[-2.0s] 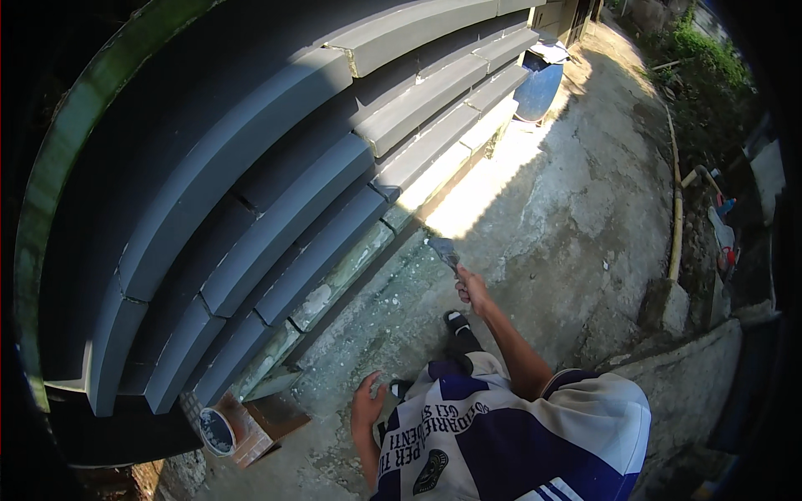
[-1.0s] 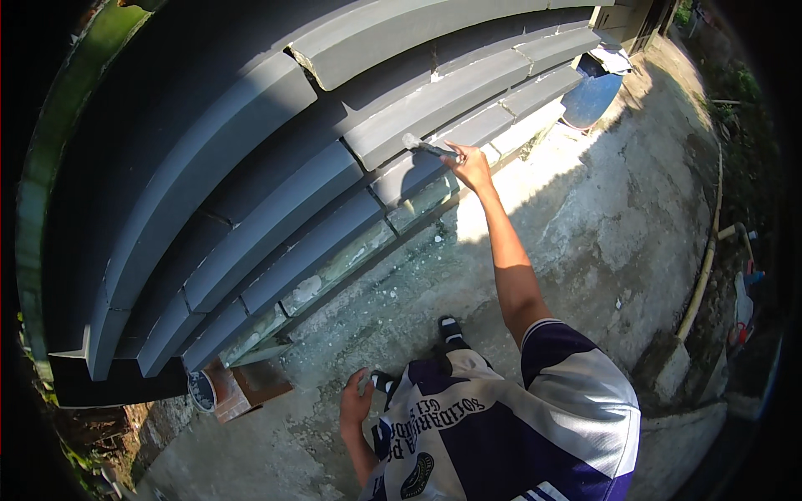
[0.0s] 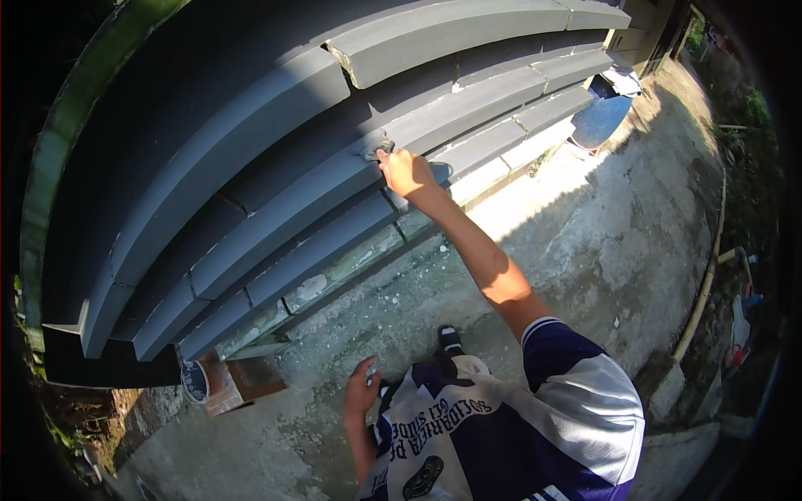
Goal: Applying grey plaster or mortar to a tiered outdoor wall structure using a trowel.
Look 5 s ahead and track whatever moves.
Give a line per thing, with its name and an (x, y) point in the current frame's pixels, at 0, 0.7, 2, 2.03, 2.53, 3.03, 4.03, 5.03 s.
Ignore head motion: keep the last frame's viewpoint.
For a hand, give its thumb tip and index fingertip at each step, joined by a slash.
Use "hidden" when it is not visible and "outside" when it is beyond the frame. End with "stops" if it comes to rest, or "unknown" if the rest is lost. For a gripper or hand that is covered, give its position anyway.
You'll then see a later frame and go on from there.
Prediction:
paint brush coated in grey: (380, 150) (409, 140) (292, 391) (286, 396) (242, 432) (195, 431) (214, 404) (224, 377)
left hand: (380, 373)/(374, 357) (380, 374)/(377, 364) (332, 436)/(326, 428) (326, 440)/(321, 432) (325, 466)/(320, 460) (289, 479)/(289, 477) (209, 436)/(203, 426) (196, 388)/(190, 386)
right hand: (389, 158)/(394, 154) (425, 156)/(422, 147) (300, 384)/(312, 385) (293, 389)/(304, 390) (236, 427)/(238, 421) (192, 426)/(194, 424) (215, 408)/(221, 410) (224, 382)/(228, 382)

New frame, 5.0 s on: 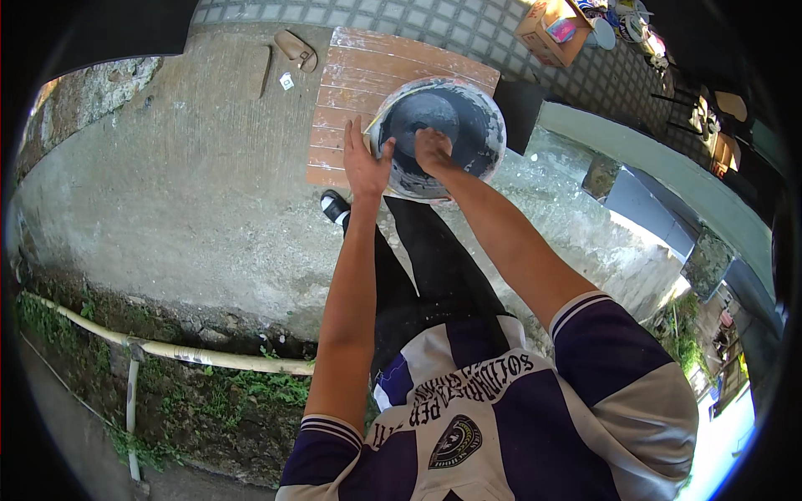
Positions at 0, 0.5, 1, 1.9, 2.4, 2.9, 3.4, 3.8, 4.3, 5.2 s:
paint brush coated in grey: (420, 129) (434, 142) (454, 120) (473, 125) (451, 115) (444, 126) (444, 113) (441, 126) (447, 121) (434, 129)
left hand: (389, 139)/(359, 117) (384, 137)/(366, 122) (389, 136)/(372, 121) (391, 138)/(374, 132) stops
right hand: (419, 142)/(420, 142) (437, 139)/(441, 141) (460, 124)/(462, 121) (468, 128)/(471, 128) (459, 125)/(459, 115) (450, 129)/(451, 134) (442, 132)/(443, 118) (445, 147)/(439, 119) (444, 138)/(452, 115) (436, 130)/(431, 141)

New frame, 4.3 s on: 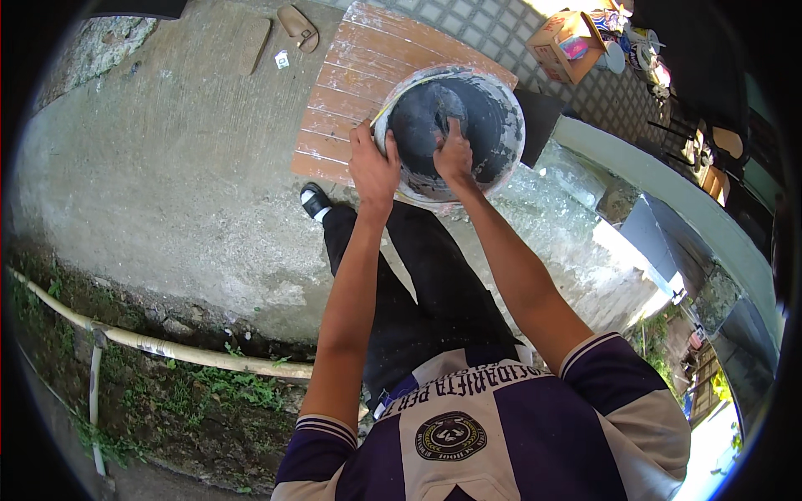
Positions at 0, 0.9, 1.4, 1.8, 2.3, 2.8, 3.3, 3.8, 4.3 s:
paint brush coated in grey: (446, 121) (430, 129) (446, 119) (441, 128) (441, 122) (466, 116) (458, 109) (412, 107) (420, 103)
left hand: (390, 133)/(370, 121) (390, 132)/(371, 121) (385, 136)/(366, 125) (387, 135)/(368, 124) (391, 133)/(372, 122) (389, 133)/(369, 122) (392, 132)/(374, 118) (386, 137)/(365, 127) (365, 132)/(367, 123)
right hand: (441, 140)/(452, 116) (433, 131)/(426, 142) (442, 134)/(448, 117) (437, 143)/(444, 125) (436, 142)/(443, 116) (466, 142)/(468, 112) (440, 119)/(449, 124) (408, 131)/(417, 115) (429, 128)/(424, 105)

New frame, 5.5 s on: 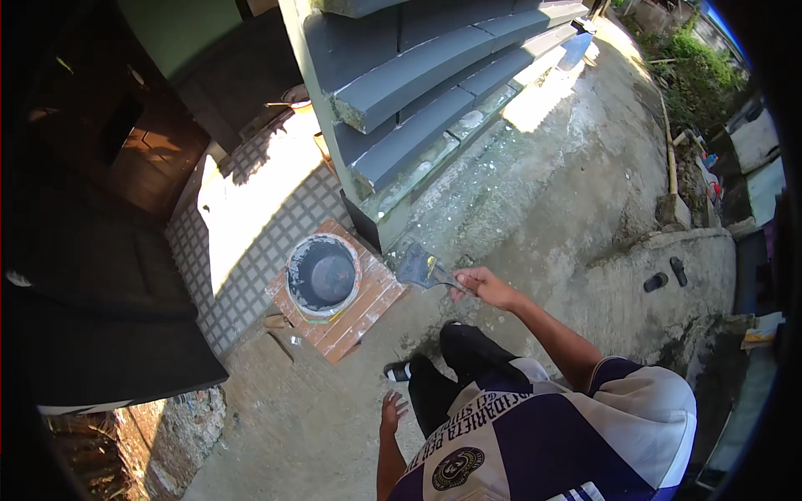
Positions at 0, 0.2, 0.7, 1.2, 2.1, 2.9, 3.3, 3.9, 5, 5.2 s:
paint brush coated in grey: (432, 272) (484, 284) (596, 268) (622, 249) (632, 189) (645, 148) (642, 145) (596, 91) (566, 42) (577, 42)
left hand: (397, 394)/(392, 390) (401, 401)/(398, 395) (483, 326)/(472, 318) (479, 281)/(471, 278) (532, 196)/(526, 197) (560, 149)/(545, 144) (583, 53)/(581, 45) (573, 21)/(569, 10) stops
right hand: (459, 276)/(448, 284) (494, 288)/(499, 291) (602, 280)/(597, 295) (622, 260)/(617, 270) (639, 197)/(635, 204) (644, 149)/(645, 155) (642, 146)/(643, 152) (600, 94)/(598, 93) (571, 46)/(569, 47) (575, 43)/(574, 44)

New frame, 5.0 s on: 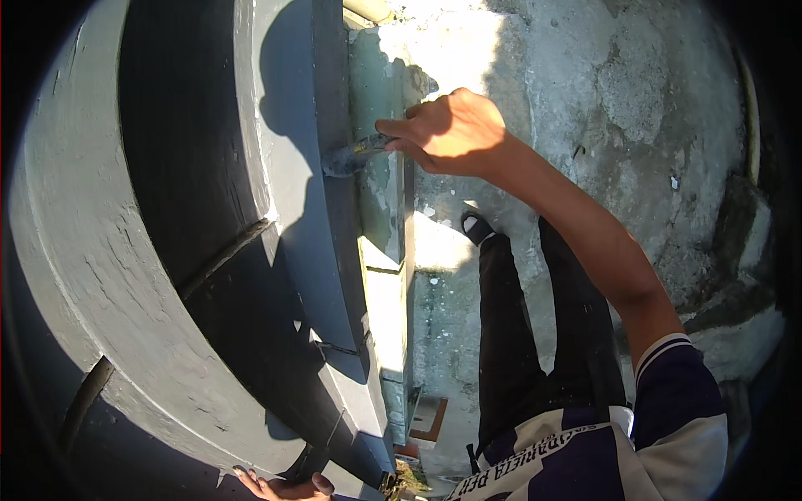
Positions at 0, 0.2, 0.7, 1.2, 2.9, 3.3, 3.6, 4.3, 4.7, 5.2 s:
paint brush coated in grey: (363, 150) (393, 15) (383, 312) (391, 95) (389, 350) (381, 89) (357, 78) (383, 206) (395, 264) (370, 13)
right hand: (395, 148)/(392, 127) (390, 63)/(393, 50) (416, 312)/(396, 295) (397, 114)/(393, 86) (424, 369)/(388, 352) (423, 100)/(399, 85) (375, 115)/(367, 75) (387, 37)/(377, 16) (426, 274)/(402, 248) (363, 15)/outside

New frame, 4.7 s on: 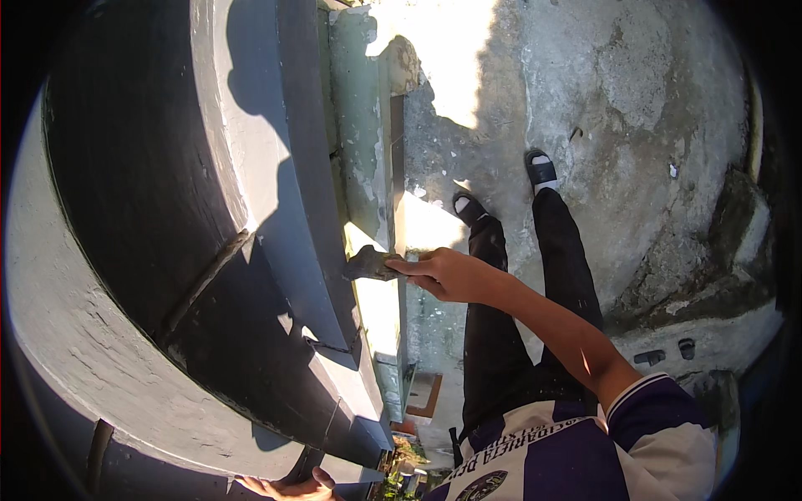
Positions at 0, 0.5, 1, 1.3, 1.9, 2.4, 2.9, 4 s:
paint brush coated in grey: (380, 266) (343, 2) (361, 101) (279, 18) (339, 82) (402, 3) (397, 180) (365, 6)
right hand: (412, 274)/(386, 249) (335, 4)/outside (401, 119)/(383, 137) (315, 19)/(323, 12) (356, 111)/(379, 135) (416, 34)/outside (425, 191)/(402, 164) (389, 3)/outside

